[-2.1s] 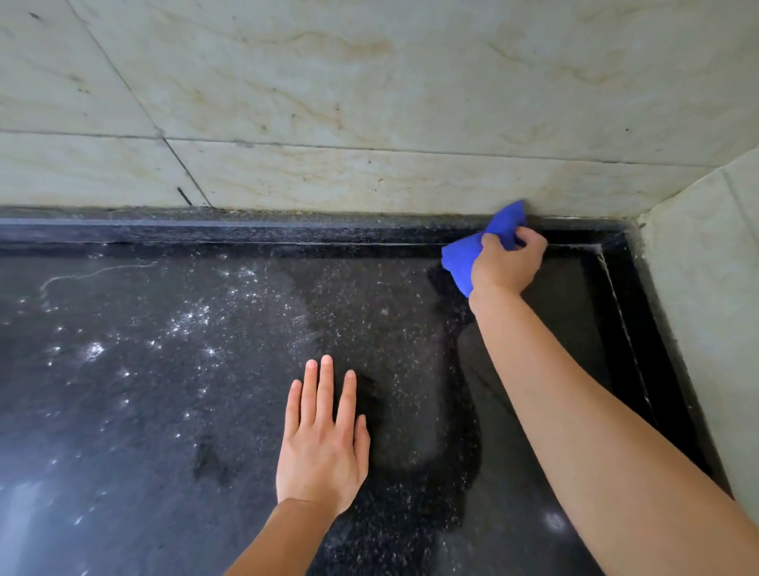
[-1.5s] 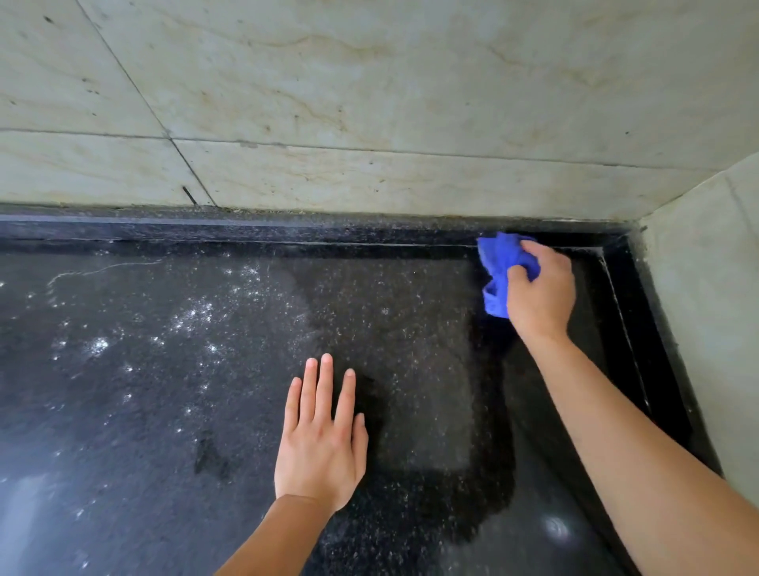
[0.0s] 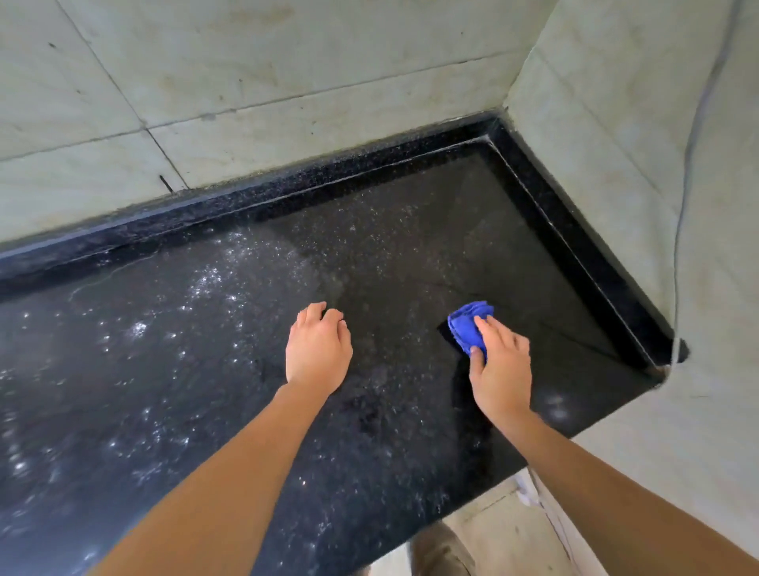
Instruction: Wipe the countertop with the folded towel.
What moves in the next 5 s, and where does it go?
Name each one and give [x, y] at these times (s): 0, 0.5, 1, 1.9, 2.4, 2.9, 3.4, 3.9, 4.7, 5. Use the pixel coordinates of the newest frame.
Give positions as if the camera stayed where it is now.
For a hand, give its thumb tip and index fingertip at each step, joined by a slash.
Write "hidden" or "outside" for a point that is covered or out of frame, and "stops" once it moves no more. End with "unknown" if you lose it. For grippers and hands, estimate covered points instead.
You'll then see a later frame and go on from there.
blue towel: [472, 328] [534, 412] [396, 492] [361, 442] [398, 397] [403, 381] [328, 392] [229, 427] [350, 298] [204, 350]
left hand: [337, 325]/[335, 319] [255, 514]/[246, 480] [252, 521]/[242, 478] [243, 521]/[248, 483] [144, 432]/[116, 397] [147, 437]/[115, 402] stops
right hand: [478, 351]/[480, 325] [540, 434]/[549, 401] [425, 516]/[410, 471] [375, 471]/[372, 435] [406, 412]/[409, 383] [415, 389]/[420, 360] [345, 399]/[347, 365] [250, 428]/[236, 399] [358, 300]/[361, 277] [229, 359]/[216, 333]

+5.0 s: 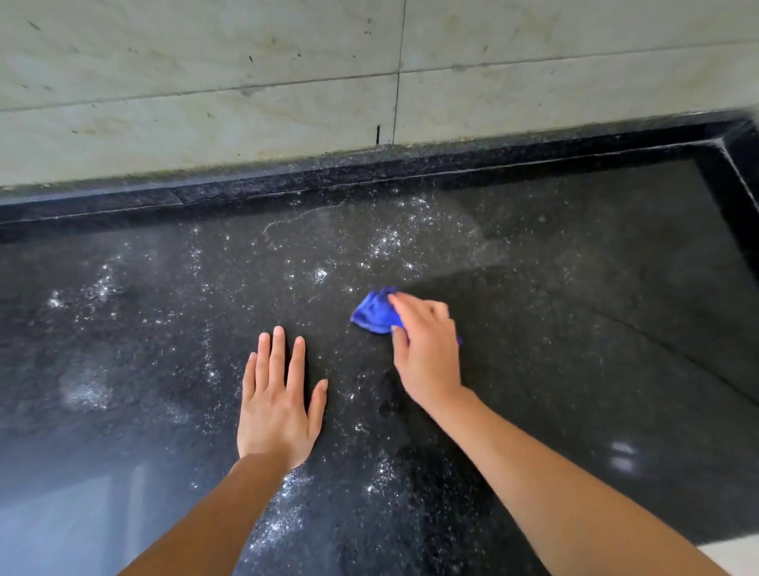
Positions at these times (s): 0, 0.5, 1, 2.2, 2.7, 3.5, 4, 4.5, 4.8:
blue towel: [382, 312] [444, 253] [512, 222] [487, 199] [398, 202] [468, 175] [312, 175] [354, 197] [270, 220]
left hand: [319, 379]/[293, 342] [319, 377]/[293, 342] [320, 378]/[295, 343] [273, 294]/[250, 273] stops
right hand: [404, 328]/[397, 299] [459, 271]/[460, 243] [520, 232]/[529, 213] [498, 200]/[501, 187] [412, 199]/[409, 182] [472, 172]/[490, 158] [315, 192]/[307, 163] [357, 208]/[356, 185] [298, 217]/[275, 215]

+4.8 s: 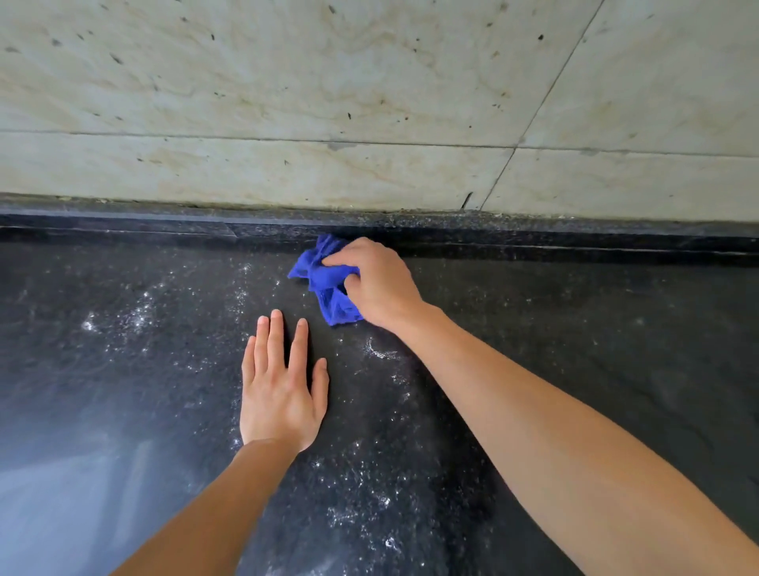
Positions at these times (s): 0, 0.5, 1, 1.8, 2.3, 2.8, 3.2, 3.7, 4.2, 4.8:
blue towel: [328, 277] [347, 294] [341, 289] [243, 271] [315, 237] [399, 257] [232, 358] [266, 363] [373, 386] [473, 441]
left hand: [317, 357]/[294, 325] [316, 359]/[295, 325] [259, 368]/[263, 348] [155, 390]/[157, 355] [156, 390]/[157, 355] [155, 390]/[158, 354] [153, 391]/[155, 355] [154, 392]/[155, 355] [154, 393]/[155, 353] [160, 390]/[156, 349]
right hand: [359, 279]/[334, 271] [372, 296]/[351, 268] [342, 308]/[360, 275] [259, 292]/[260, 262] [315, 245]/[340, 219] [398, 272]/[405, 253] [248, 373]/[244, 348] [273, 391]/[276, 366] [375, 415]/[391, 386] [471, 469]/[488, 441]

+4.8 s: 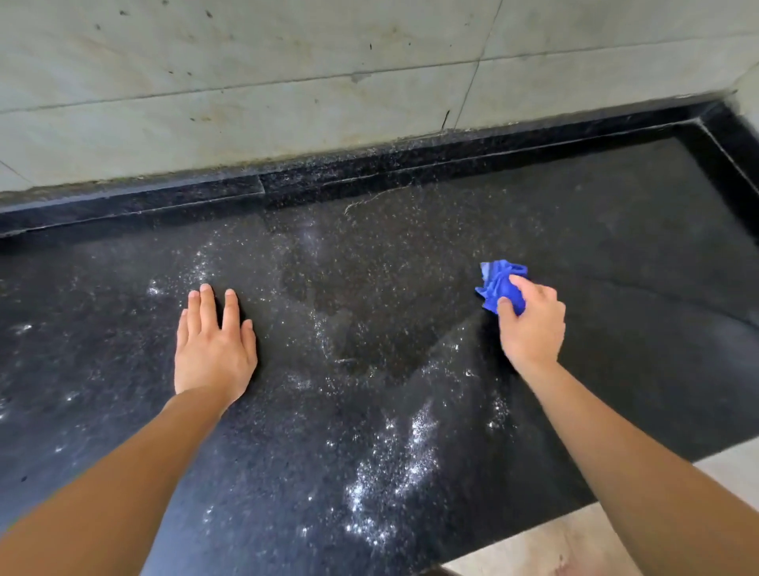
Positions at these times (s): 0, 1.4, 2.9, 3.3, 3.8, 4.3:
blue towel: [502, 286] [457, 458] [306, 556] [318, 471] [402, 372] [395, 368]
left hand: [244, 322]/[224, 295] [305, 472]/[280, 432] [168, 542]/[147, 497] stops
right hand: [508, 304]/[512, 283] [473, 485]/[471, 454] [310, 563]/[308, 515] [321, 505]/[328, 464] [399, 394]/[416, 364] [387, 361]/[400, 337]

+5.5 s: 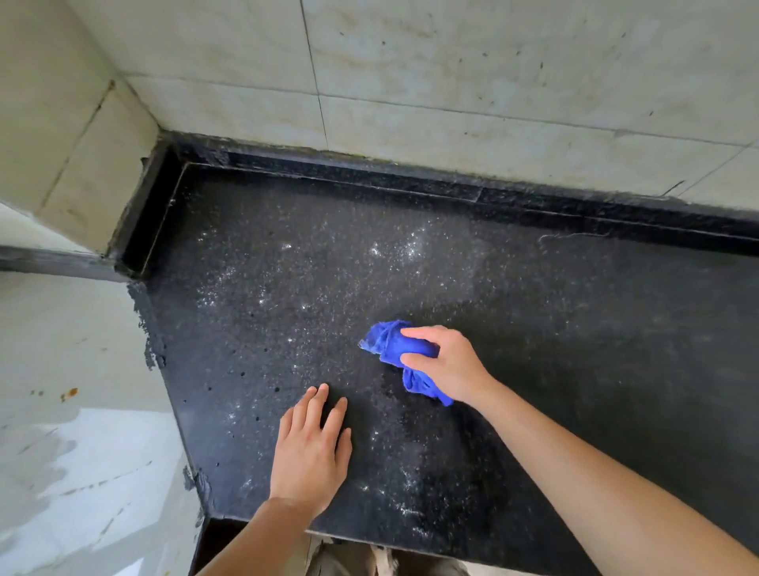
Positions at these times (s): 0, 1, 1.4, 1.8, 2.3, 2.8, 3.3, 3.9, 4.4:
blue towel: [403, 353] [480, 238] [443, 260] [346, 247] [389, 200] [563, 214] [416, 182] [334, 173] [274, 188]
left hand: [343, 430]/[338, 409] [314, 298]/[294, 279] stops
right hand: [405, 359]/[402, 335] [481, 251]/[494, 236] [448, 253]/[449, 239] [357, 261]/[352, 240] [384, 212]/[395, 193] [555, 216]/[571, 213] [416, 186]/[427, 174] [340, 176]/[338, 156] [289, 198]/[282, 178]

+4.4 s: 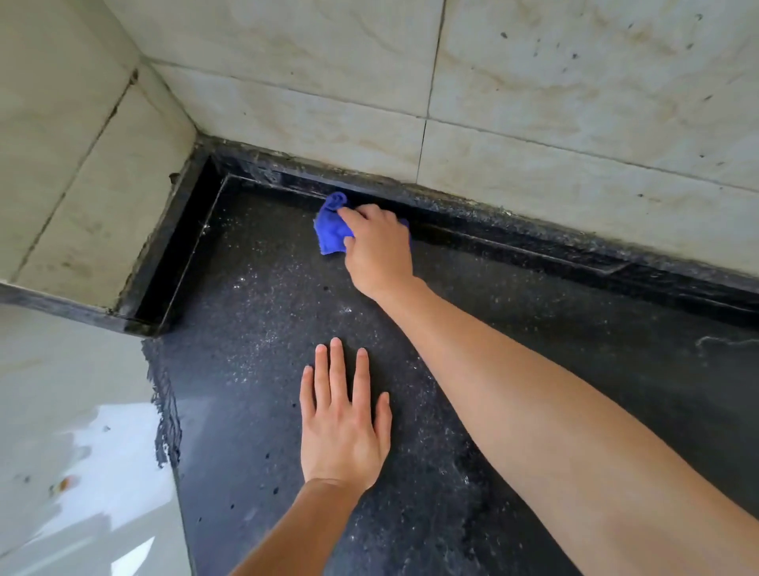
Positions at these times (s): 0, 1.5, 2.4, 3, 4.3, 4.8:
blue towel: [337, 226] [359, 321] [414, 362] [443, 401] outside outside
left hand: [378, 391]/[354, 356] [281, 455]/[291, 432] [280, 506]/[261, 460] [280, 505]/[259, 458] outside outside
right hand: [354, 241]/[347, 212] [387, 319]/[368, 299] [430, 395]/[434, 366] [464, 430]/[461, 396] outside outside

